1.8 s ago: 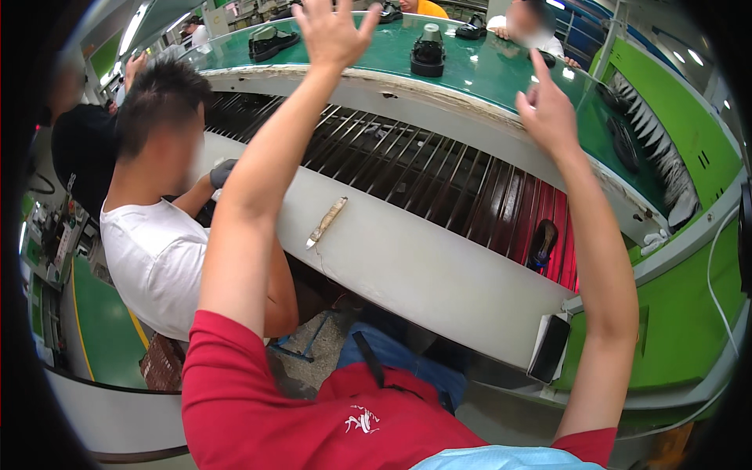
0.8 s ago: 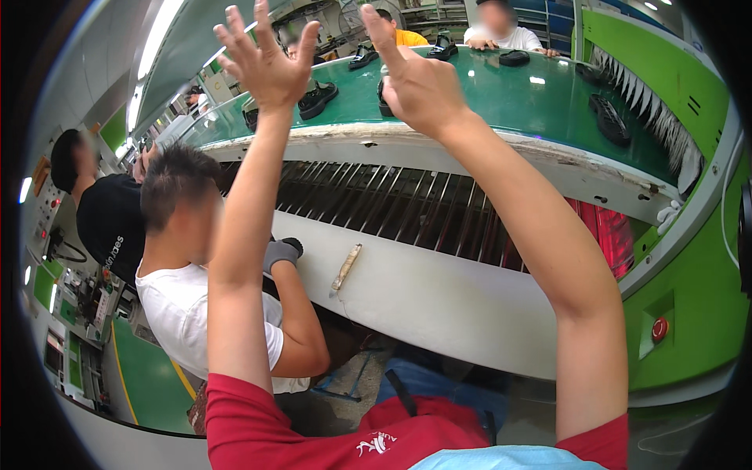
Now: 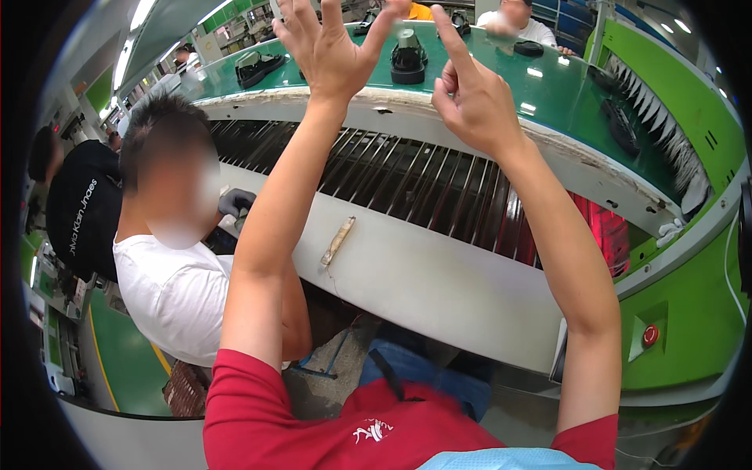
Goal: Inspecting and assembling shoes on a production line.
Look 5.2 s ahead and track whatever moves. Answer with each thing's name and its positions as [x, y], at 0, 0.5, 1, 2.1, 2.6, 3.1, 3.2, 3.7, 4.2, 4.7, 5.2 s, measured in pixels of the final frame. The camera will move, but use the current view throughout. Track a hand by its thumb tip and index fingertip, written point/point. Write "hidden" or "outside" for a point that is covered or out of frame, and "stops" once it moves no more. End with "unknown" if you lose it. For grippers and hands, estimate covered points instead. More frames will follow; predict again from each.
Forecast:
black rubber shoe sole: hidden hidden hidden hidden hidden hidden hidden hidden hidden [669, 141] [644, 110]
left hand: [398, 16]/outside [405, 73]/[383, 47] [394, 4]/outside [475, 55]/[472, 2] outside [431, 136]/[419, 118] [445, 164]/[433, 149] [404, 153]/[350, 125] [453, 145]/[442, 124] [487, 274]/[487, 262] [486, 267]/[486, 259]
right hand: [443, 85]/[435, 17] [608, 55]/outside [434, 71]/outside [495, 36]/outside [455, 17]/outside unknown

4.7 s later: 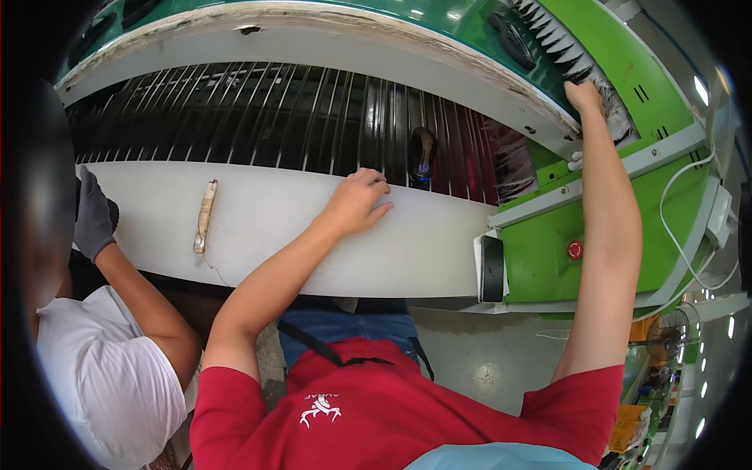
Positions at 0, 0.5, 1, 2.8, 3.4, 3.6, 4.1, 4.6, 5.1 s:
black rubber shoe sole: [579, 75] [560, 45] [533, 10] hidden [440, 20] [452, 16] [427, 204] [404, 212] [386, 210]
left hand: [388, 206]/[385, 192] [386, 199]/[383, 189] [390, 166]/[376, 180] [365, 51]/outside [387, 184]/[388, 178] [387, 183]/[389, 178] [376, 139]/[401, 166] [415, 179]/[410, 166] [394, 171]/[386, 170]
right hand: [564, 80]/[579, 81] [568, 96]/[585, 107] [553, 38]/[558, 33] [418, 14]/outside [464, 36]/[484, 29] [472, 36]/[487, 12] [440, 163]/[435, 122] [504, 179]/[527, 159] [492, 147]/[497, 152]

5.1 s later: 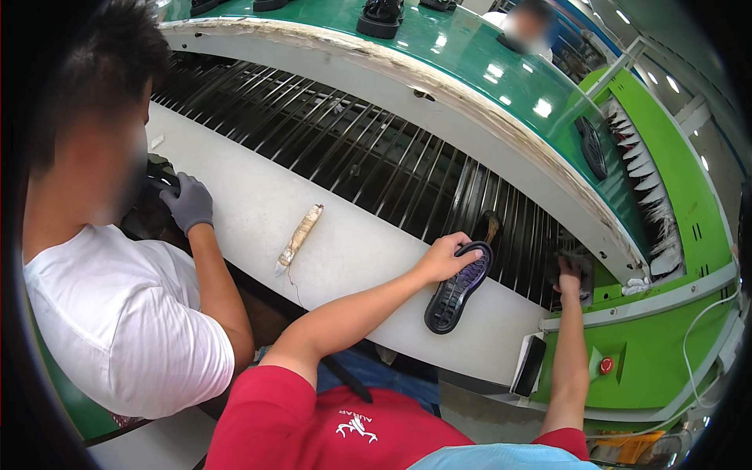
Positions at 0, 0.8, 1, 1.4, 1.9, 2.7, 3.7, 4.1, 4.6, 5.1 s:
black rubber shoe sole: [458, 287] [458, 322] [460, 310] [494, 298] [541, 275] [468, 285] [453, 330] [466, 314] [482, 343] [476, 354]
glossy black strap shoe upper on green last: [571, 266] [512, 327] [512, 327] [512, 327] [512, 327] [512, 327] [500, 317] [502, 319] [514, 315] [529, 310]
left hand: [479, 255]/[471, 251] [463, 320]/[454, 309] [471, 295]/[469, 278] [498, 280]/[520, 237] [547, 236]/[611, 183] [471, 260]/[480, 213] [451, 329]/[466, 294] [485, 273]/[492, 250] [504, 307]/[499, 288] [500, 314]/[502, 297]
right hand: [563, 255]/[564, 260] [534, 342]/[524, 330] [585, 345]/[584, 324] [627, 314]/[656, 259] [591, 292]/[661, 252] [581, 355]/[624, 340] [497, 329]/[515, 313] [495, 331]/[513, 314] [507, 318]/[522, 298] [513, 328]/[512, 316]

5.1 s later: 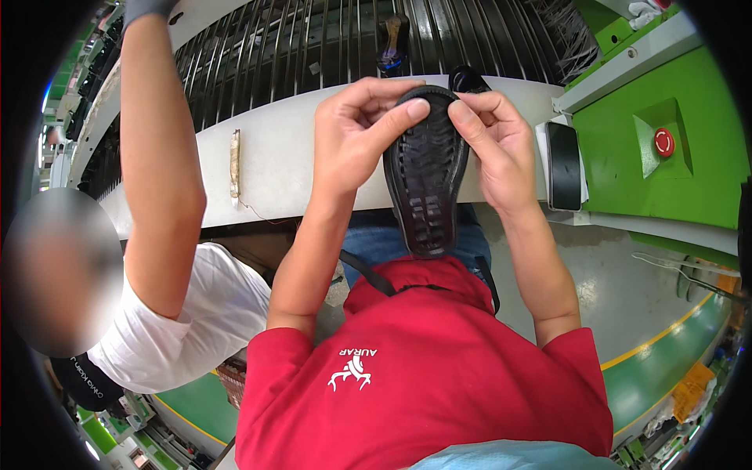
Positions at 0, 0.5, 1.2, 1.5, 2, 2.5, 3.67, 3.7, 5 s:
black rubber shoe sole: [425, 172] [387, 125] [389, 124] [388, 125] [369, 139] [376, 131] [374, 130] [374, 130] [435, 113]
glossy black strap shoe upper on green last: [468, 81] [482, 114] [519, 123] [505, 126] [430, 182] [415, 192] [412, 195] [412, 195] [470, 151]
left hand: [419, 105]/[414, 84] [367, 67]/[363, 61] [309, 55]/[370, 52] [298, 61]/[370, 54] [419, 156]/[384, 82] [428, 163]/[385, 95] [421, 157]/[381, 97] [421, 157]/[381, 97] [434, 150]/[408, 104]
right hand: [457, 114]/[453, 101] [477, 124]/[503, 100] [503, 160]/[545, 129] [493, 164]/[536, 131] [422, 250]/[472, 186] [412, 253]/[452, 194] [413, 250]/[450, 190] [413, 250]/[450, 190] [500, 193]/[500, 149]

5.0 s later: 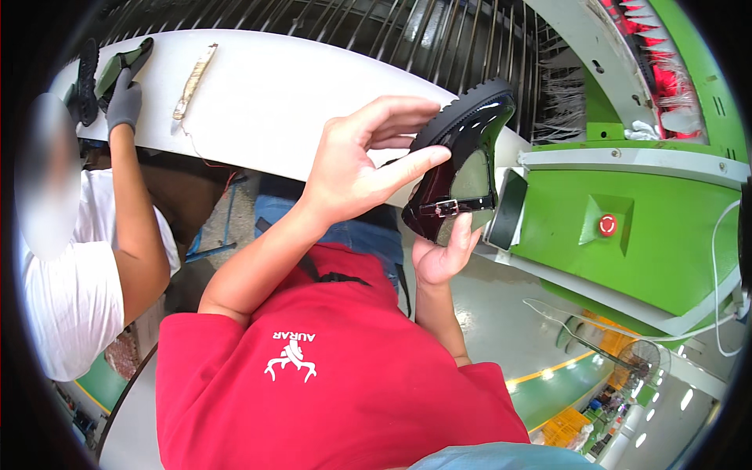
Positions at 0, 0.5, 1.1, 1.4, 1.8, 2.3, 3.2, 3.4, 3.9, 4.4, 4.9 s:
black rubber shoe sole: [444, 122] [455, 127] [445, 120] [399, 128] [336, 182] [344, 209] [384, 208] [386, 179] [436, 128] [408, 80] [389, 85]
glossy black strap shoe upper on green last: [462, 170] [474, 173] [466, 164] [433, 167] [308, 220] [311, 243] [347, 234] [347, 210] [402, 156] [353, 111] [343, 103]
left hand: [439, 156]/[435, 103] [440, 154]/[439, 119] [426, 143]/[429, 122] [387, 157]/[391, 132] [268, 149]/[299, 149] [272, 170]/[306, 173] [339, 154]/[353, 147] [318, 121]/[357, 139] [398, 209]/[360, 84] [377, 144]/[363, 72] [367, 139]/[341, 69]
right hand: [463, 216]/[473, 177] [494, 210]/[474, 174] [476, 202]/[490, 167] [412, 216]/[468, 172] [353, 238]/[378, 195] [332, 198]/[332, 180] [374, 182]/[376, 158] [377, 317]/[414, 187] [403, 194]/[466, 88] [467, 50]/[366, 19] [406, 57]/[345, 36]

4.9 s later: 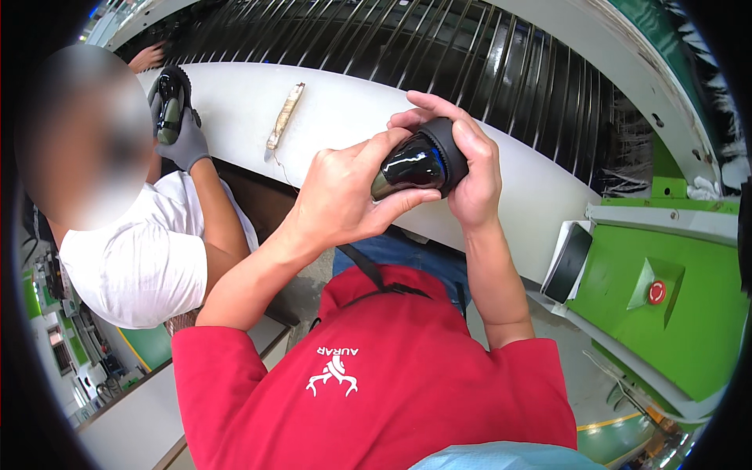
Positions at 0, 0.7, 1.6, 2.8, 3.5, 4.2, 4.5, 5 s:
black rubber shoe sole: [450, 150] [465, 151] [468, 209] [438, 213] [491, 209] [434, 213] [440, 206] [428, 193]
glossy black strap shoe upper on green last: [410, 166] [423, 164] [432, 214] [432, 187] [471, 170] [451, 188] [450, 185] [449, 177]
left hand: [430, 198]/[409, 133] [434, 200]/[423, 130] [433, 236]/[436, 172] [437, 226]/[429, 163] [423, 243]/[419, 144] [415, 207]/[421, 168] [429, 215]/[420, 163] [432, 205]/[421, 158]
right hand: [463, 127]/[411, 99] [478, 130]/[429, 102] [470, 199]/[442, 169] [460, 208]/[472, 171] [440, 275]/[498, 183] [454, 216]/[471, 166] [451, 224]/[479, 162] [451, 219]/[457, 192]

